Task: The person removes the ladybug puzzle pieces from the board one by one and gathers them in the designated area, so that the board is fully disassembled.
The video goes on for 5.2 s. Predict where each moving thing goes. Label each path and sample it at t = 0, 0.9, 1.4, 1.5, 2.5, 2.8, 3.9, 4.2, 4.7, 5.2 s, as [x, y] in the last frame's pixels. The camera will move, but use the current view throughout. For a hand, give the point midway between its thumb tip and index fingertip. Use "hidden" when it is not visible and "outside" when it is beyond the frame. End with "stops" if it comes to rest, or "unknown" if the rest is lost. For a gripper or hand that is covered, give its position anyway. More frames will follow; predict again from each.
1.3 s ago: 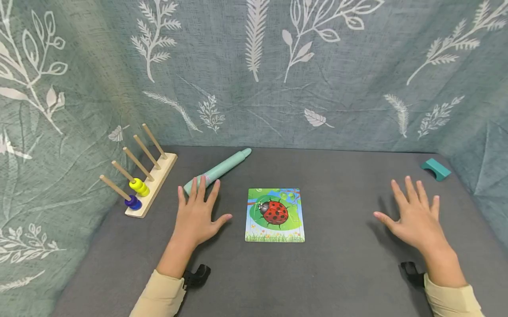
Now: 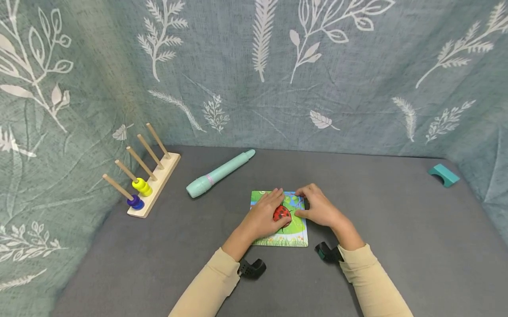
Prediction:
blue and green corner puzzle piece: [294, 200] [295, 199] [307, 195] [317, 194] [404, 199] stops
right hand: [284, 202] [284, 198] [299, 192] [310, 192] [391, 196] [391, 198] [378, 186] [341, 191] [290, 191] [272, 197]

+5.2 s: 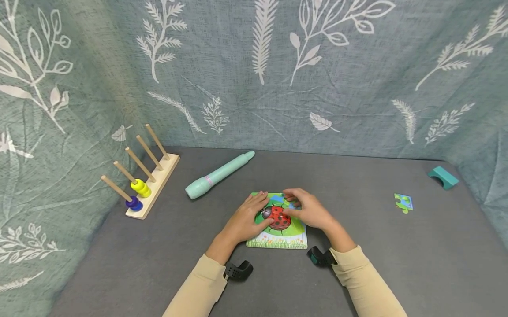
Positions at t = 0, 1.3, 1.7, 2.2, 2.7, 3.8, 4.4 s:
blue, green and red edge puzzle piece: [277, 201] [277, 200] [276, 199] [277, 200] [276, 199] [318, 190] [363, 191]
right hand: [272, 199] [269, 201] [269, 202] [268, 202] [268, 201] [308, 190] [353, 190]

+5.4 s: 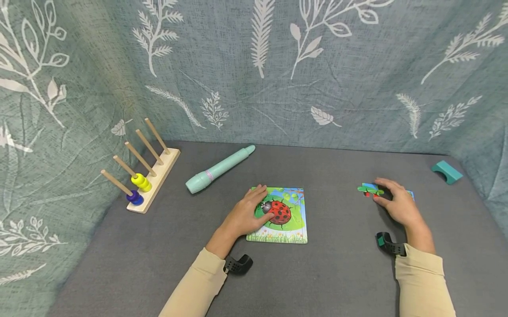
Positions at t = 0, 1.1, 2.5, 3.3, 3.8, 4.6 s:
green corner puzzle piece: hidden [260, 197] [259, 196] [262, 196] [266, 193] [318, 184]
right hand: [361, 188] [317, 188] [255, 199] [254, 195] [258, 191] [309, 183]

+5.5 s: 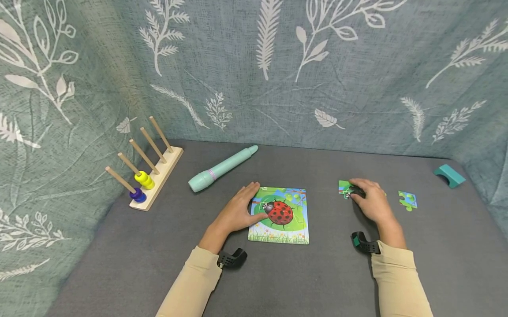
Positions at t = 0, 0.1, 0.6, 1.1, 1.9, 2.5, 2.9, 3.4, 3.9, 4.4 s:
red and light green edge puzzle piece: [295, 215] [295, 215] [295, 215] [295, 215] [295, 215] [296, 215] [295, 214] [295, 213] [299, 210] [333, 208]
left hand: [253, 198] [253, 198] [254, 198] [263, 205] [273, 216] unknown
right hand: [338, 186] [338, 186] [331, 184] [303, 198] [287, 211] [286, 213] [285, 211] [286, 210] [292, 208] [325, 206]

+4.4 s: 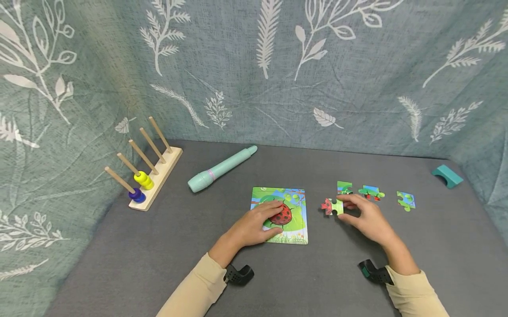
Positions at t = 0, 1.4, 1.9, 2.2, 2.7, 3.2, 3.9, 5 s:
red and light green edge puzzle piece: [333, 207] [409, 217] stops
right hand: [325, 205] [394, 216] [398, 211] [400, 206] [362, 205] [312, 206] [273, 209] [273, 212]

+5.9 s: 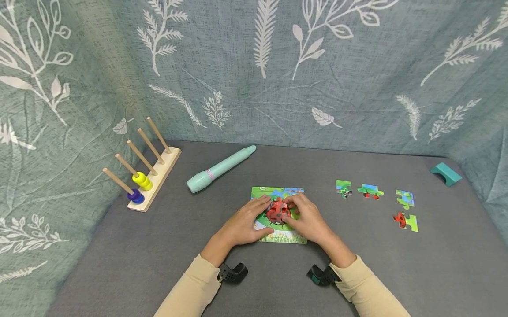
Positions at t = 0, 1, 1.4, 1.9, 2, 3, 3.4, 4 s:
red black-spotted puzzle piece: [279, 210] [332, 203] [364, 208] [374, 210] stops
right hand: [272, 209] [324, 202] [354, 205] [364, 209] [364, 210] [361, 204] [345, 204] [307, 208]

